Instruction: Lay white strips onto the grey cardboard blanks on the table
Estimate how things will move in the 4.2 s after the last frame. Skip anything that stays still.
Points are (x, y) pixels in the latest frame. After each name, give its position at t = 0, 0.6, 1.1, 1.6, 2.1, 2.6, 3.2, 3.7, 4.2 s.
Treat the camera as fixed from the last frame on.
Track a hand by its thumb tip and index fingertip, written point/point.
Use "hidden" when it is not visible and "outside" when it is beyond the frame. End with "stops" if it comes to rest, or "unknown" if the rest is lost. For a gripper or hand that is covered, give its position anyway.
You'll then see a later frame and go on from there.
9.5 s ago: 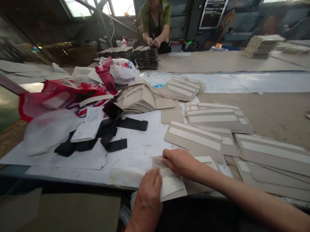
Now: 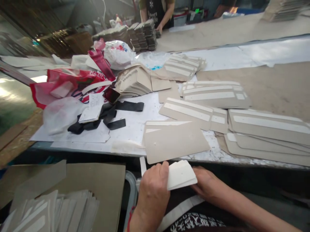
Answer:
bundle of white strips: (172, 177) (146, 209) (139, 213) (136, 214) (143, 215) (143, 210) (142, 203) (137, 204) (133, 218)
white strip: hidden hidden (147, 185) (149, 180) (149, 204) (151, 201) (150, 194) (146, 173) (160, 194)
left hand: (163, 172)/(168, 164) (158, 182)/(155, 175) (148, 183)/(150, 175) (147, 186)/(147, 179) (153, 187)/(154, 180) (154, 189)/(154, 175) (152, 185)/(152, 176) (145, 184)/(145, 192) (148, 200)/(148, 191)
right hand: (186, 180)/(185, 184) (154, 178)/(153, 175) (146, 178)/(152, 180) (152, 167)/(155, 171) (147, 183)/(150, 180) (145, 180)/(148, 181) (146, 174)/(149, 176) (155, 154)/(156, 163) (182, 182)/(179, 165)

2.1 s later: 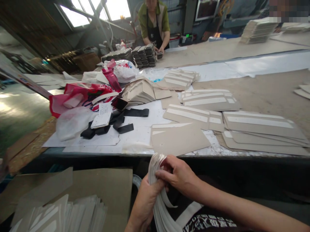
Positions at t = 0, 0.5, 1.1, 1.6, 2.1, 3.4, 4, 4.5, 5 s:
bundle of white strips: (159, 200) (158, 197) (157, 190) (152, 192) (152, 199) (159, 151) (158, 149) (160, 153) (160, 151)
white strip: (163, 190) (165, 188) (163, 182) (159, 164) (173, 178) (170, 134) stops
left hand: (166, 174)/(165, 172) (167, 176)/(164, 169) (165, 173)/(163, 169) (158, 175)/(158, 184) (163, 182)/(162, 179) (149, 150)/(156, 141) (152, 147)/(157, 140) (152, 152)/(159, 142) (152, 151)/(158, 140)
right hand: (160, 173)/(162, 171) (159, 168)/(161, 171) (159, 164)/(161, 167) (166, 147)/(166, 156) (191, 165)/(187, 153) (163, 132)/(166, 134) stops

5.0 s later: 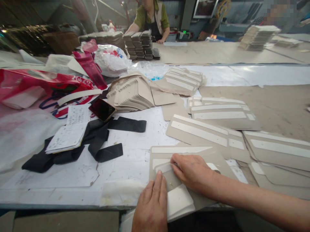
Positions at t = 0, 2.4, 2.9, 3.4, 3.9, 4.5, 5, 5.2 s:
bundle of white strips: (168, 206) (171, 195) (169, 200) outside outside outside outside outside
white strip: (182, 164) (181, 161) (185, 160) (189, 159) stops
left hand: (154, 203)/(164, 180) (150, 195)/(167, 174) (151, 199)/(165, 177) (151, 229)/(148, 211) outside outside outside outside
right hand: (174, 165)/(176, 168) (182, 142)/(182, 125) (167, 151)/(164, 133) (172, 196)/(170, 198) outside outside outside outside

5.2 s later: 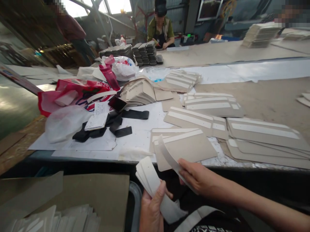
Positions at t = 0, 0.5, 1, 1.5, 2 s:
bundle of white strips: (157, 190) (164, 181) (164, 175) stops
white strip: (175, 166) (177, 150) stops
left hand: (165, 182)/(161, 183) (167, 180)/(173, 178) (167, 176)/(173, 172) stops
right hand: (179, 171)/(180, 178) (178, 149)/(185, 152) (180, 147)/(187, 150) stops

